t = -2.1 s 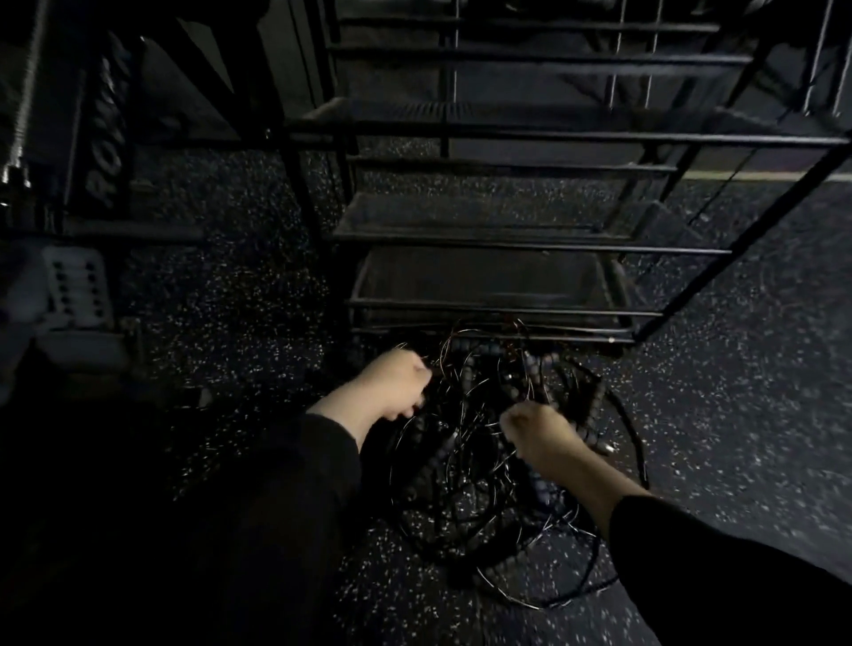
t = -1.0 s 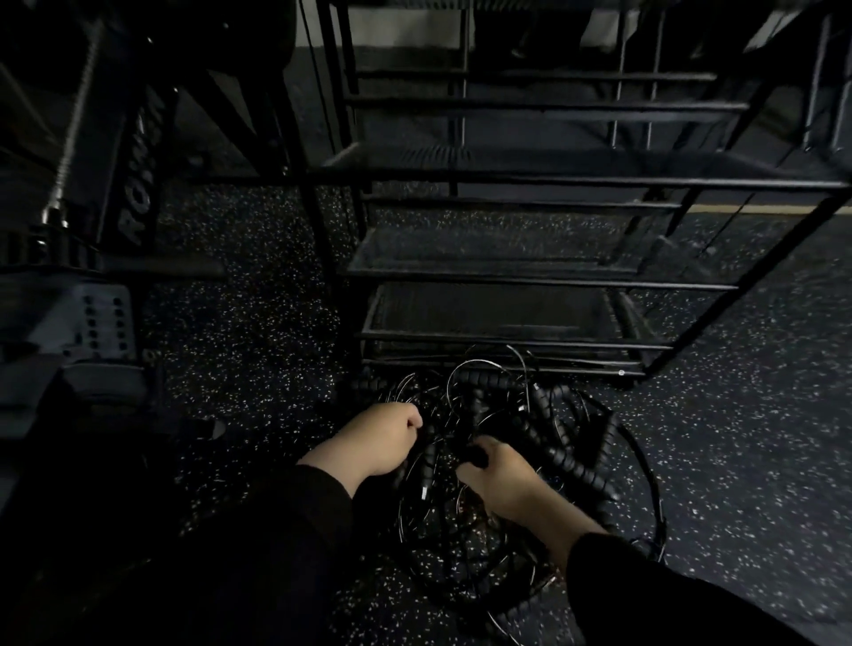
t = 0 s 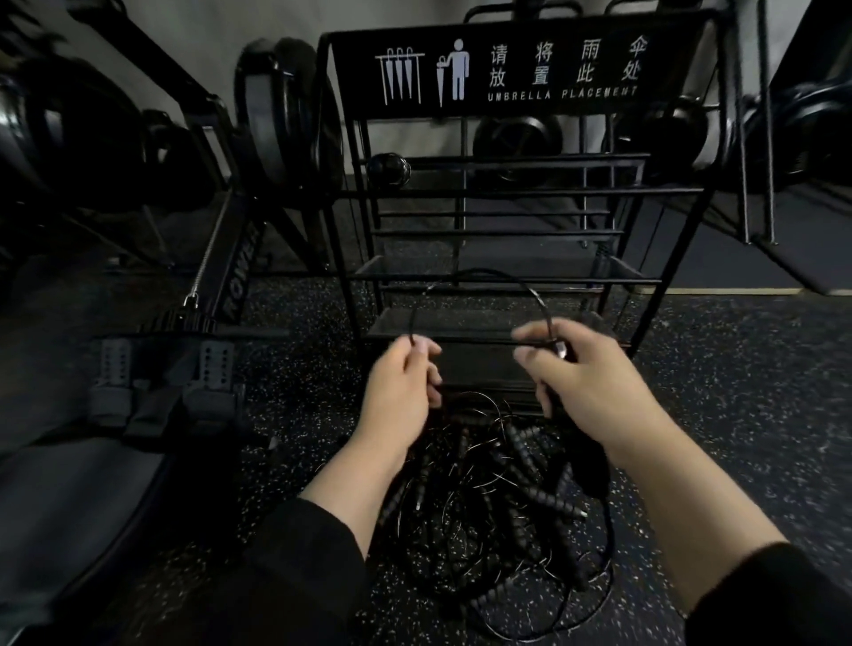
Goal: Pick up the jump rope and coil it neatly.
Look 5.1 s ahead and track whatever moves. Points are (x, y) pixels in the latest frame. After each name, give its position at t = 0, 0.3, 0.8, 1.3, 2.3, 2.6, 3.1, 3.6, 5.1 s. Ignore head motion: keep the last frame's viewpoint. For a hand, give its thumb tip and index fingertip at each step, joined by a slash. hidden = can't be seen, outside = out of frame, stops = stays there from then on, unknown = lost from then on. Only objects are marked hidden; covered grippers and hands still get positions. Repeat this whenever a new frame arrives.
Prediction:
black jump rope with foam handles: (566, 406) (497, 393) (511, 386) (537, 392) (521, 396) (525, 396) (511, 405) (516, 392) (510, 404)
left hand: (416, 340)/(440, 355) (398, 275)/(433, 274) (447, 358)/(465, 346) (456, 328)/(466, 346) (490, 389)/(497, 392) (471, 350)/(484, 364) (438, 330)/(460, 320) (491, 398)/(503, 398) (460, 363)/(471, 362)
right hand: (521, 347)/(513, 339) (474, 408)/(465, 382) (470, 336)/(470, 344) (493, 336)/(486, 332) (484, 329)/(484, 331) (489, 329)/(481, 321) (474, 344)/(470, 349) (488, 328)/(479, 325) (483, 327)/(481, 345)

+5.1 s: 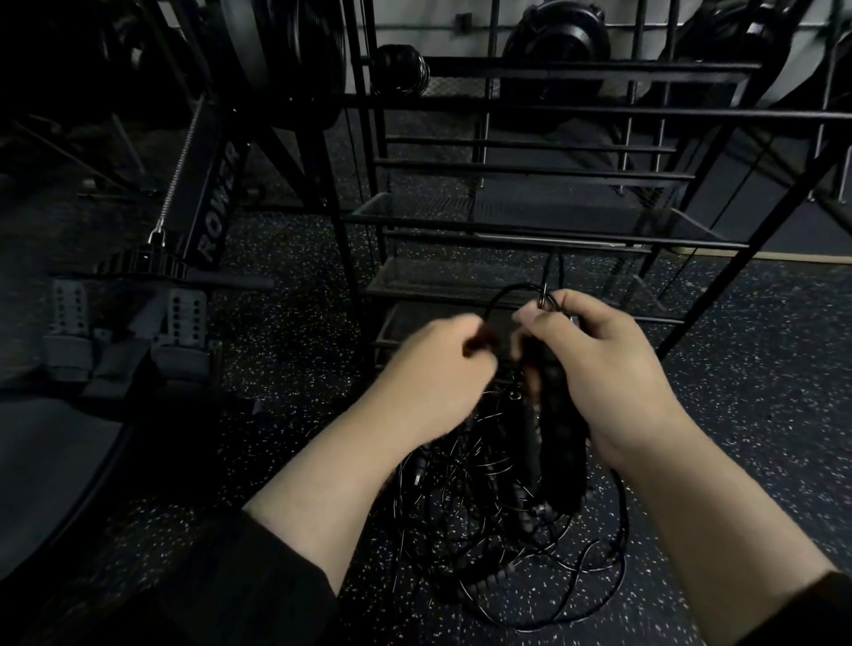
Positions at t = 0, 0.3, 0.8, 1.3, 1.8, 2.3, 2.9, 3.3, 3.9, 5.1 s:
black jump rope with foam handles: (556, 420) (563, 407) (502, 410) (495, 425) (470, 385) (491, 411) (495, 409) (460, 400) (513, 353) (478, 510)
left hand: (486, 353)/(501, 352) (521, 394)/(528, 377) (462, 299)/(492, 320) (491, 303)/(504, 306) (446, 271)/(445, 269) (467, 290)/(448, 263) (399, 277)/(441, 256) (382, 272)/(421, 292) (446, 336)/(477, 331) (505, 484)/(475, 466)
right hand: (526, 308)/(522, 335) (540, 298)/(538, 316) (530, 346)/(497, 333) (498, 304)/(491, 291) (471, 325)/(446, 354) (525, 352)/(448, 407) (516, 369)/(411, 407) (475, 368)/(395, 396) (543, 328)/(452, 343) (497, 537)/(451, 522)

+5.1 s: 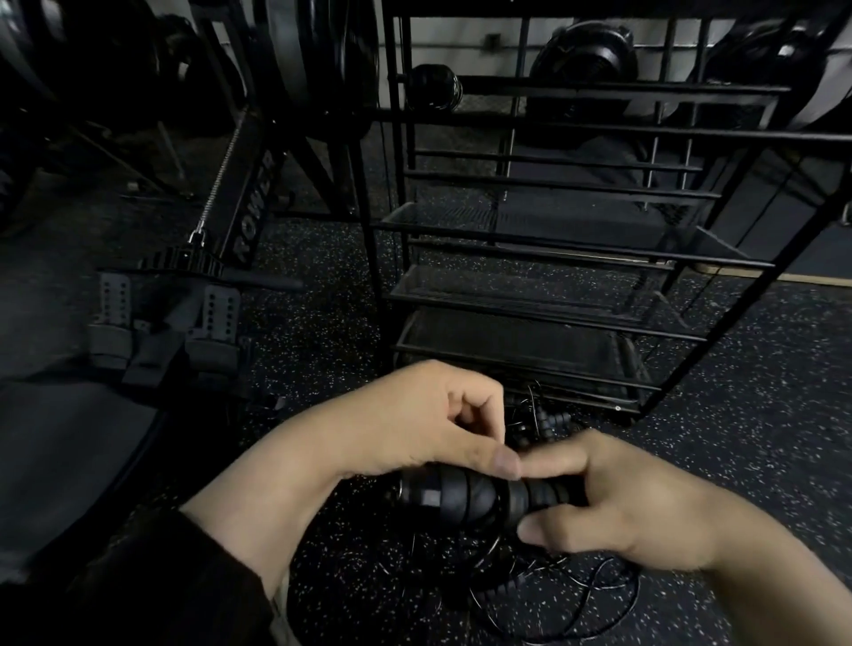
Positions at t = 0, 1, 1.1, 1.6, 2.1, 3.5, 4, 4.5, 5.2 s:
black jump rope with foam handles: (499, 498) (549, 383) (546, 372) (528, 398) (482, 513) (580, 346) (555, 362) (543, 446) (503, 475)
left hand: (526, 475)/(497, 456) (486, 389)/(482, 420) (494, 388)/(512, 416) (490, 423)/(460, 440) (523, 428)/(444, 448) (494, 365)/(526, 390) (518, 373)/(520, 433) (559, 448)/(486, 452) (538, 390)/(513, 442)
right hand: (516, 526)/(473, 508) (601, 386)/(571, 367) (569, 367)/(569, 362) (525, 398)/(534, 381) (504, 500)/(473, 483) (622, 318)/(585, 353) (563, 358)/(577, 357) (504, 466)/(502, 446) (537, 421)/(501, 452)

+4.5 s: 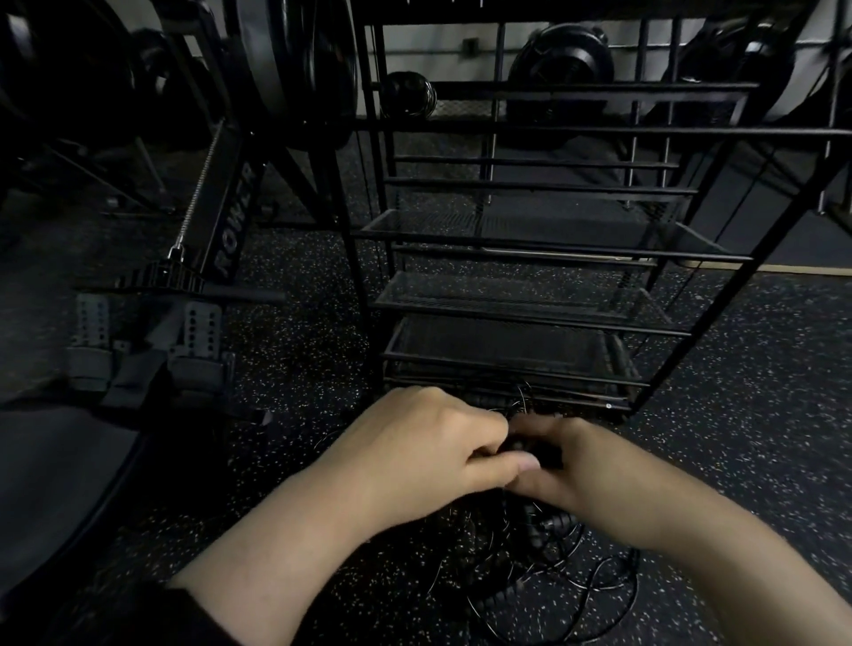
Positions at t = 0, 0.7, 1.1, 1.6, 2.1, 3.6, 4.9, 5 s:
black jump rope with foam handles: (526, 456) (482, 490) (476, 487) (483, 482) (503, 417) (453, 505) (540, 417) (534, 437)
left hand: (540, 458)/(467, 465) (516, 399)/(492, 455) (493, 442)/(494, 440) (508, 401)/(485, 432) (467, 373)/(476, 409) (488, 420)/(468, 429) (525, 421)/(517, 437) (527, 417)/(539, 421)
right hand: (488, 477)/(487, 456) (514, 433)/(480, 465) (508, 431)/(484, 445) (521, 431)/(506, 450) (541, 396)/(526, 404) (491, 426)/(500, 463) (552, 373)/(554, 390) (517, 412)/(519, 423)

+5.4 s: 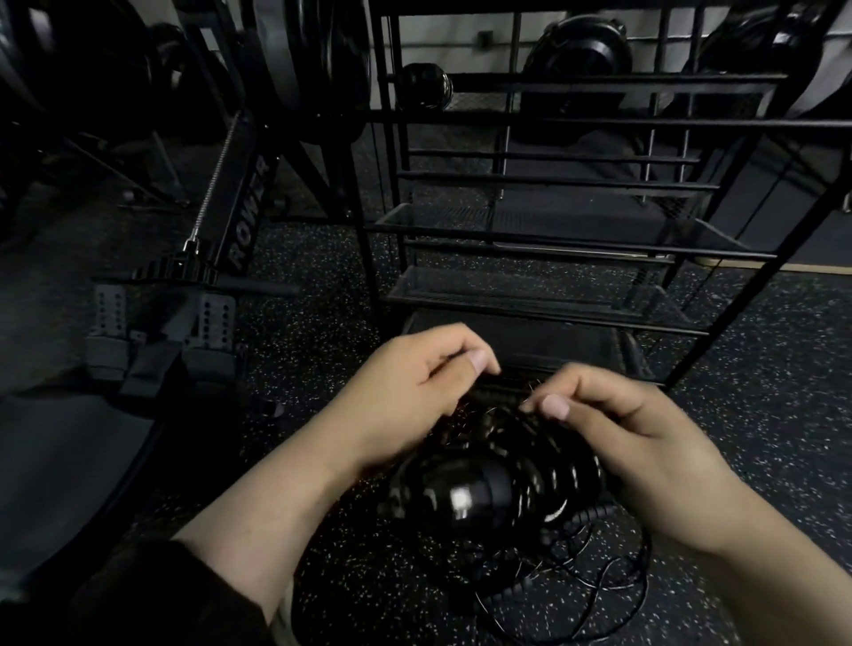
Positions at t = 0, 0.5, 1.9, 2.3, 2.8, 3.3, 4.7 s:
black jump rope with foam handles: (503, 482) (563, 360) (555, 371) (558, 364) (583, 342) (570, 357) (571, 387)
left hand: (482, 357)/(500, 380) (565, 428)/(546, 392) (549, 394)/(533, 406) (542, 393)/(550, 384) (497, 335)/(524, 329) (511, 331)/(528, 321) (523, 345)/(532, 308)
right hand: (545, 393)/(527, 419) (630, 335)/(610, 345) (534, 425)/(550, 314) (540, 400)/(560, 324) (598, 342)/(583, 312) (571, 385)/(560, 311) (569, 388)/(563, 317)

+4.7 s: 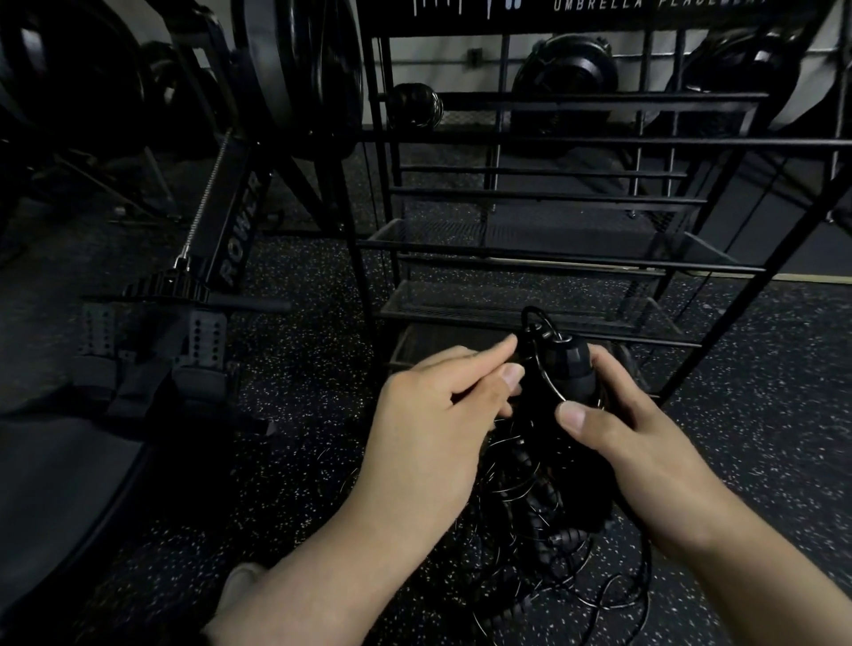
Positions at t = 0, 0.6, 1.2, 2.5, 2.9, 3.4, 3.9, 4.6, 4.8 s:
black jump rope with foam handles: (566, 413) (549, 432) (553, 413) (541, 436) (531, 457) (536, 426) (537, 404) (509, 406) (507, 403)
left hand: (517, 369)/(525, 331) (511, 361)/(521, 326) (513, 350)/(527, 316) (492, 397)/(508, 390) (508, 408)/(519, 413) (531, 392)/(529, 312) (469, 350)/(498, 356) (458, 345)/(477, 356) (462, 348)/(489, 360)
right hand: (563, 416)/(556, 342) (527, 424)/(542, 359) (538, 424)/(527, 352) (511, 496)/(504, 372) (494, 504)/(499, 388) (480, 485)/(520, 361) (511, 403)/(530, 375) (496, 414)/(485, 394) (513, 387)/(479, 394)

